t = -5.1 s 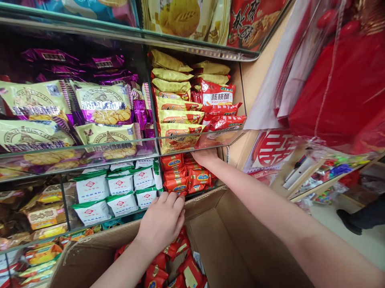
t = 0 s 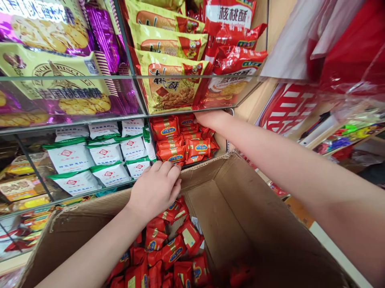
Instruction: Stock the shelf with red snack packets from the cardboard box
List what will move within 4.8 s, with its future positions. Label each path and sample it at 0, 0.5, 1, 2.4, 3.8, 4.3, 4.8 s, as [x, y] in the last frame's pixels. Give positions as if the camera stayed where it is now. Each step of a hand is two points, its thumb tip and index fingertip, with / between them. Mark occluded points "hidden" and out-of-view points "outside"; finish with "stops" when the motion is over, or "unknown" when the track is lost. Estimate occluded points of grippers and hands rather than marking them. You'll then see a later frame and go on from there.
left hand: [179, 179]/[178, 172] [179, 179]/[177, 172] [176, 179]/[177, 171] [205, 125]/[215, 122] [206, 122]/[201, 121] [207, 122]/[204, 124] [193, 216]/[200, 221]

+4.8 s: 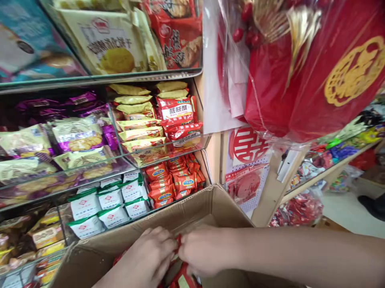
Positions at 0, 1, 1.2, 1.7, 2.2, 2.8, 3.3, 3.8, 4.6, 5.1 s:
red snack packet with blue logo: [179, 242] [162, 247] [153, 237] [146, 213] [151, 217] [169, 199] [174, 167] stops
left hand: [173, 253]/[181, 259] [162, 246]/[170, 221] [162, 235]/[167, 216] [136, 208]/[148, 201] [156, 223]/[152, 202] [159, 224]/[163, 208] [157, 222]/[163, 217] [157, 223]/[165, 219] stops
right hand: [189, 268]/[190, 257] [170, 260]/[168, 235] [161, 226]/[165, 220] [165, 222]/[167, 221] [160, 229]/[159, 209] [173, 204]/[173, 186] [176, 164]/[180, 159] [177, 164]/[182, 160] [181, 185]/[183, 175] [181, 181]/[178, 176]

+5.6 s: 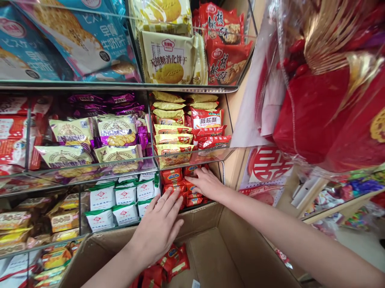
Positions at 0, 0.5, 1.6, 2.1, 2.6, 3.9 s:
left hand: [181, 219]/[185, 200] [189, 209]/[180, 188] [165, 197]/[177, 191] [172, 255]/[181, 251] [165, 232]/[174, 221] [163, 221]/[159, 196]
right hand: [193, 190]/[185, 176] [197, 187]/[196, 180] [191, 246]/[194, 243] unknown

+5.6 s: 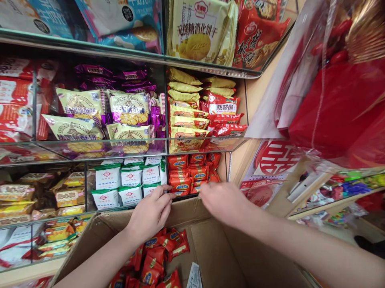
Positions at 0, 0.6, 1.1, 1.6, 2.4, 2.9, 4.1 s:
red snack packet with blue logo: hidden hidden [168, 255] [183, 210] [209, 173] [210, 160] hidden
left hand: [168, 201]/[176, 197] [167, 201]/[176, 196] [165, 196]/[172, 191] [179, 201]/[182, 209] [175, 200]/[178, 197] [174, 208]/[180, 209] [174, 212]/[181, 213]
right hand: [206, 196]/[206, 195] outside/[169, 283] [174, 270]/[172, 247] [186, 205]/[186, 201] [210, 178]/[212, 176] [214, 162]/[212, 160] [193, 160]/[189, 158]

